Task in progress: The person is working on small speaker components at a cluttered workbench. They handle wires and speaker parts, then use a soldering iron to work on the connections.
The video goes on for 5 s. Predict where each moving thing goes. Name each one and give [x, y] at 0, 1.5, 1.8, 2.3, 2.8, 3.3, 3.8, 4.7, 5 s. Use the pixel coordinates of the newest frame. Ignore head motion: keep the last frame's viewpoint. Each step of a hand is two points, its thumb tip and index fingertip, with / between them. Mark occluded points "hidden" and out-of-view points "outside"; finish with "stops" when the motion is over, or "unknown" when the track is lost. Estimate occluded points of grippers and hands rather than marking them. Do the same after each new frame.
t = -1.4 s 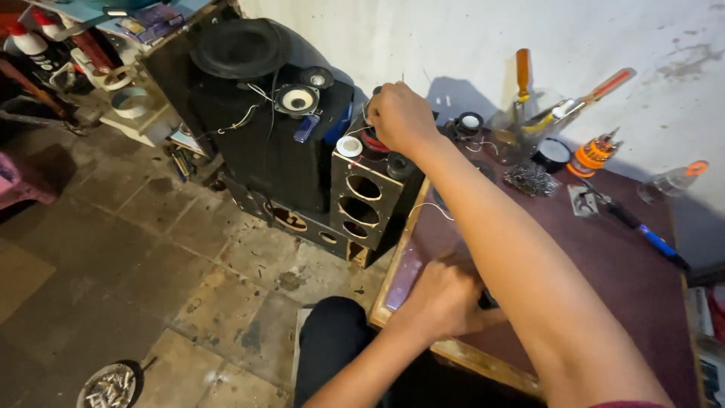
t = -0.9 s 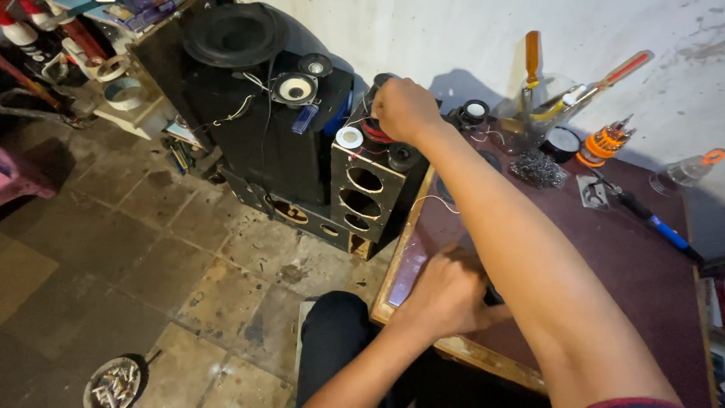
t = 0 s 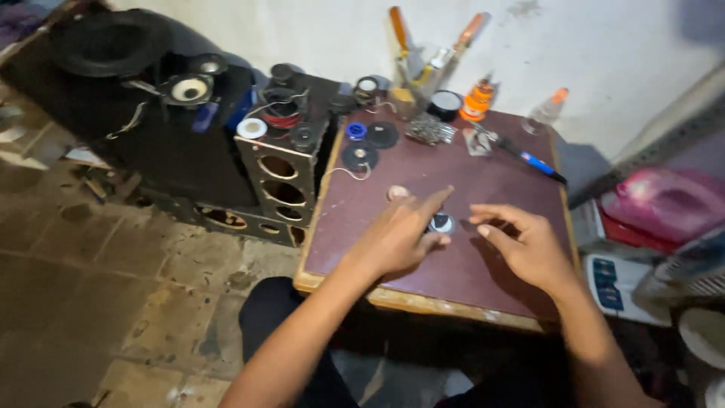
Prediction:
small round silver speaker with red and black lead: [441, 223] [462, 216] stops
blue-handled soldering iron: [521, 154] [521, 154] [521, 154] [521, 154] [513, 148] [544, 132] [550, 182] [609, 176] [615, 180]
left hand: [440, 242]/[448, 194] [449, 237]/[453, 231] [443, 235]/[445, 220] [433, 205]/[430, 193] [418, 151]/[421, 143] [453, 155]/[458, 154] [570, 199]/[559, 223] [475, 186]/[504, 165] [427, 143]/[448, 127]
right hand: [482, 230]/[471, 212] [477, 230]/[472, 207] [474, 228]/[468, 207] [508, 191]/[508, 178] [516, 159]/[521, 149] [543, 151]/[555, 139] [572, 197]/[569, 201] [663, 193]/[623, 203] [664, 186]/[624, 205]

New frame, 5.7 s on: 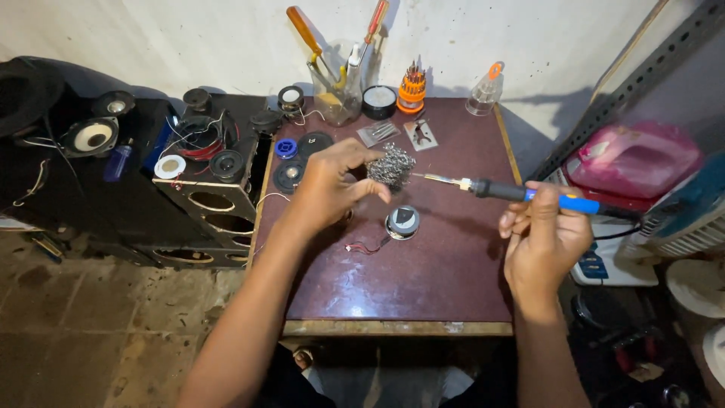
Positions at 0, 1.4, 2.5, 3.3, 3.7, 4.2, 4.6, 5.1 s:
blue-handled soldering iron: [510, 192] [494, 196] [491, 197] [511, 190] stops
steel wool ball: [391, 165] [399, 179] [401, 176] [349, 140] stops
thin piece of solder wire: [267, 236] [267, 236] [267, 236] [267, 236] [267, 236] [267, 236] [267, 236] [264, 221]
left hand: [392, 198]/[387, 157] [401, 207]/[392, 184] [403, 205]/[396, 182] [339, 134]/[329, 102] [247, 204]/[252, 193] [250, 217]/[252, 211] [252, 233]/[253, 226] [252, 240]/[255, 227]
right hand: [548, 188]/[531, 190] [529, 188]/[515, 190] [526, 192]/[511, 192] [556, 185]/[538, 188] stops

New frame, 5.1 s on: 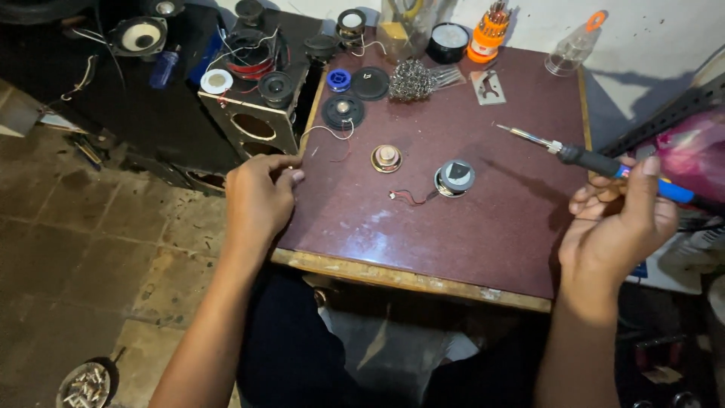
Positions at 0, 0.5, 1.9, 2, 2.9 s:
blue-handled soldering iron: [595, 162] [594, 162] [552, 214] [550, 215] [544, 230]
thin piece of solder wire: [310, 155] hidden [445, 198] stops
left hand: [295, 174]/[300, 161] [326, 182]/[334, 170] [434, 209]/[439, 203] [434, 209]/[438, 202] [433, 205]/[435, 196]
right hand: [652, 164]/[623, 165] [634, 160]/[613, 174] [577, 208]/[565, 208] [573, 209]/[560, 208] [560, 228]/[555, 223]

